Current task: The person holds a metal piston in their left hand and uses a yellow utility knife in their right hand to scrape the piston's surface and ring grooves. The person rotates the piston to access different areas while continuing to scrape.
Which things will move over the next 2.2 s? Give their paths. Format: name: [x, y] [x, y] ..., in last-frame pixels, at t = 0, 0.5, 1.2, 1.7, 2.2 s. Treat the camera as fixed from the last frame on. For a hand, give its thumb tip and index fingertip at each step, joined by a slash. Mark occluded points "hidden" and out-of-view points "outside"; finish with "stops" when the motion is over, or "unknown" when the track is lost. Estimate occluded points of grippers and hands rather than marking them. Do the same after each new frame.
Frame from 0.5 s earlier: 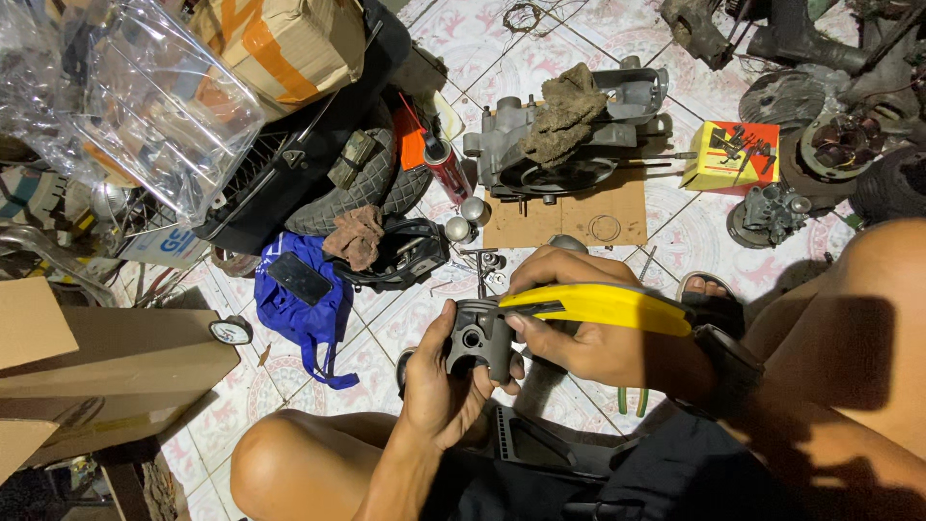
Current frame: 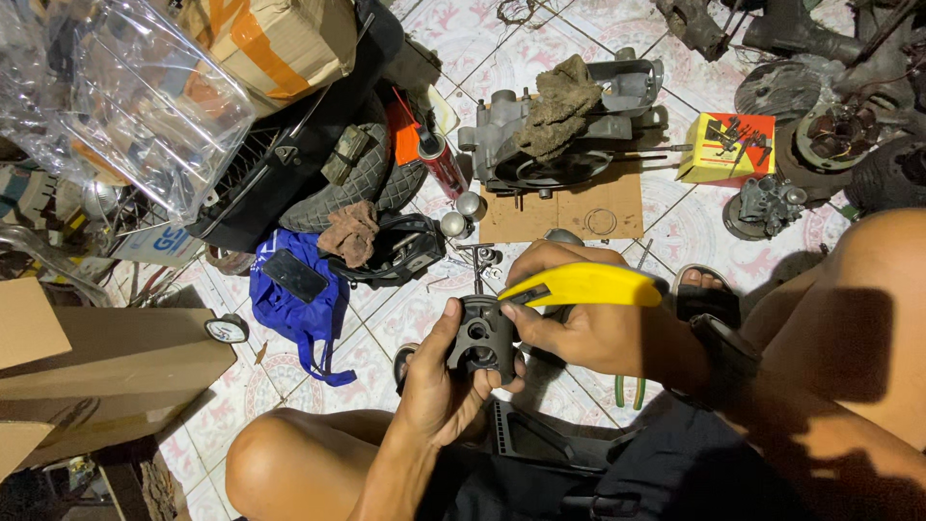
gray metal piston: [482, 337] [483, 337] [480, 339] [481, 345] [458, 398]
yellow utility knife: [583, 285] [579, 293] [576, 293] [583, 302] [602, 282]
left hand: [453, 310]/[511, 327] [452, 311]/[507, 322] [448, 310]/[506, 325] [445, 317]/[506, 332] [415, 364]/[504, 387]
right hand: [509, 316]/[513, 297] [507, 312]/[514, 300] [506, 313]/[507, 296] [504, 319]/[505, 304] [506, 341]/[501, 310]

